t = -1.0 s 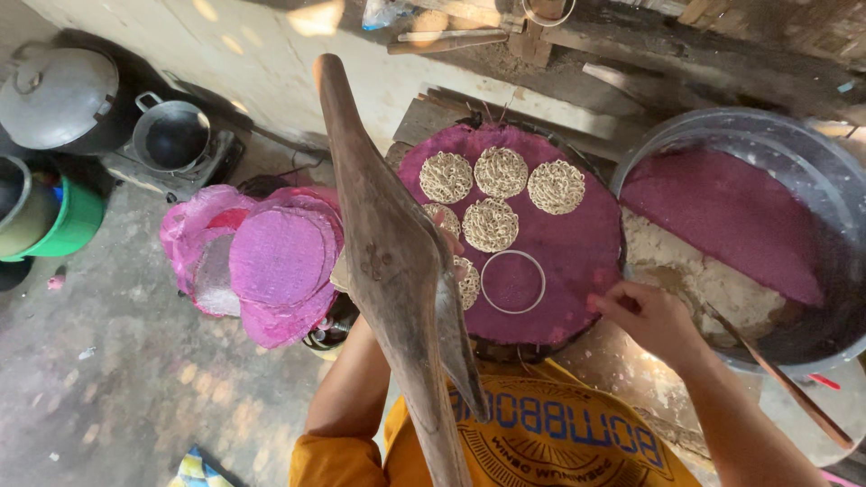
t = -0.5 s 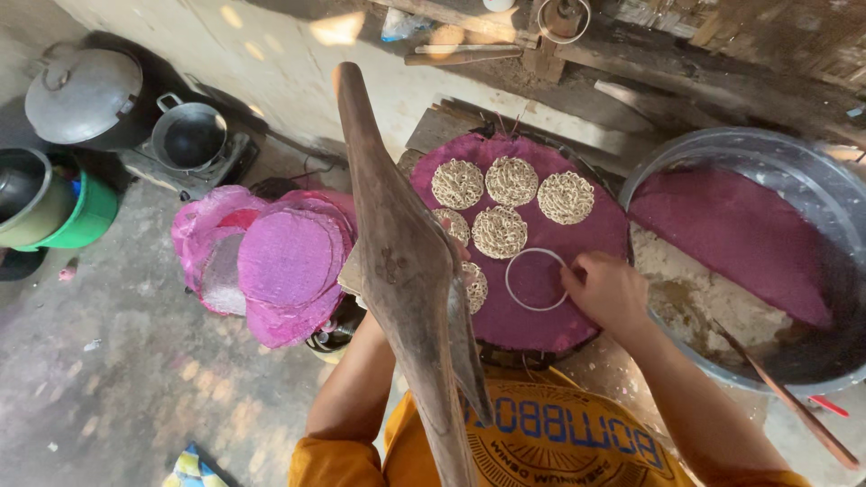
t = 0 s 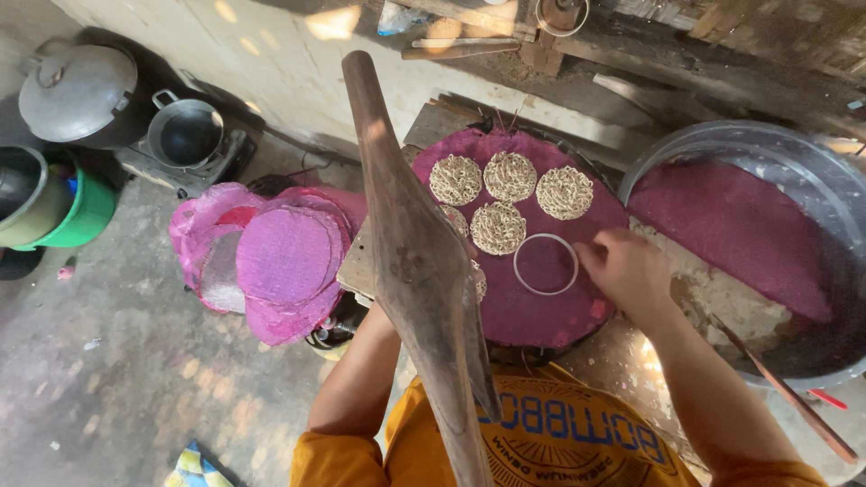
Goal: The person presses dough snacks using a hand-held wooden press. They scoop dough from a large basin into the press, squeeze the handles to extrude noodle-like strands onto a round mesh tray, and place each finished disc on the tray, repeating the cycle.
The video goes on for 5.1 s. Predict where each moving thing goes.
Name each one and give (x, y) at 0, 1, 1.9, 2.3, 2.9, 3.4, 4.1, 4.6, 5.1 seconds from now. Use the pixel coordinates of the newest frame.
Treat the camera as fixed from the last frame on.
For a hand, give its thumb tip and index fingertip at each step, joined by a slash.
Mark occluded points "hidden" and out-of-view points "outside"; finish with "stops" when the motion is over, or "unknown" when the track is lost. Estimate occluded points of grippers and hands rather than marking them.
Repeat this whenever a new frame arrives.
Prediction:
wooden dough press: (419, 264) (682, 267) (679, 253) (625, 278) (587, 263) (594, 236) (581, 264) (547, 253) (415, 274)
white ring mold: (545, 264) (548, 262) (527, 282) (519, 287) stops
left hand: (438, 263)/(444, 222) (567, 192)/(579, 179) (528, 293)/(519, 272) (457, 136)/(557, 63) (431, 155)/(488, 123) (453, 123)/(512, 100) (448, 151)/(503, 140) (555, 276)/(547, 220) (445, 276)/(437, 223)
right hand: (576, 246)/(599, 251) (764, 335)/(686, 293) (760, 325)/(669, 303) (721, 314)/(637, 315) (648, 284)/(626, 317) (655, 267)/(646, 294) (633, 300)/(634, 309) (602, 301)/(587, 289) (572, 319)/(553, 298)

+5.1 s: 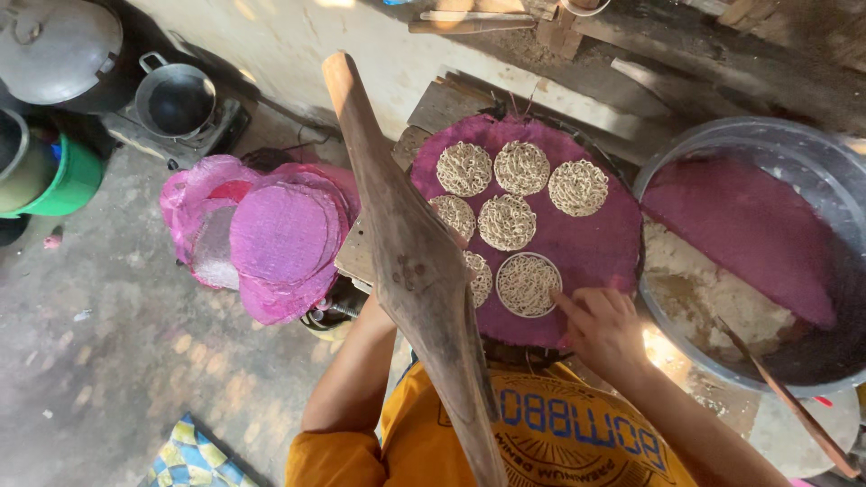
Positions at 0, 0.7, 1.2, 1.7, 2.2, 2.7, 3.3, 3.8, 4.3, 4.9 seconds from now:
wooden dough press: (417, 268) (422, 268) (425, 266) (435, 266) (454, 260) (507, 251) (633, 215) (609, 218) (603, 213) (634, 200)
white ring mold: (529, 284) (529, 289) (528, 284) (536, 278) (580, 247) (573, 248) stops
left hand: (447, 271)/(441, 214) (456, 268)/(450, 214) (453, 279)/(449, 227) (456, 289)/(443, 228) (473, 281)/(465, 220) (517, 272)/(510, 221) (522, 77)/(586, 73) (493, 99)/(545, 104) (509, 89)/(584, 95) (569, 181)/(560, 188)
right hand: (574, 315)/(556, 293) (558, 278)/(574, 283) (559, 274)/(573, 276) (569, 271)/(581, 274) (612, 244)/(624, 244) (606, 257)/(605, 244) (685, 245)/(651, 285) (657, 250)/(648, 297) (645, 256)/(626, 277) (670, 243)/(641, 265)

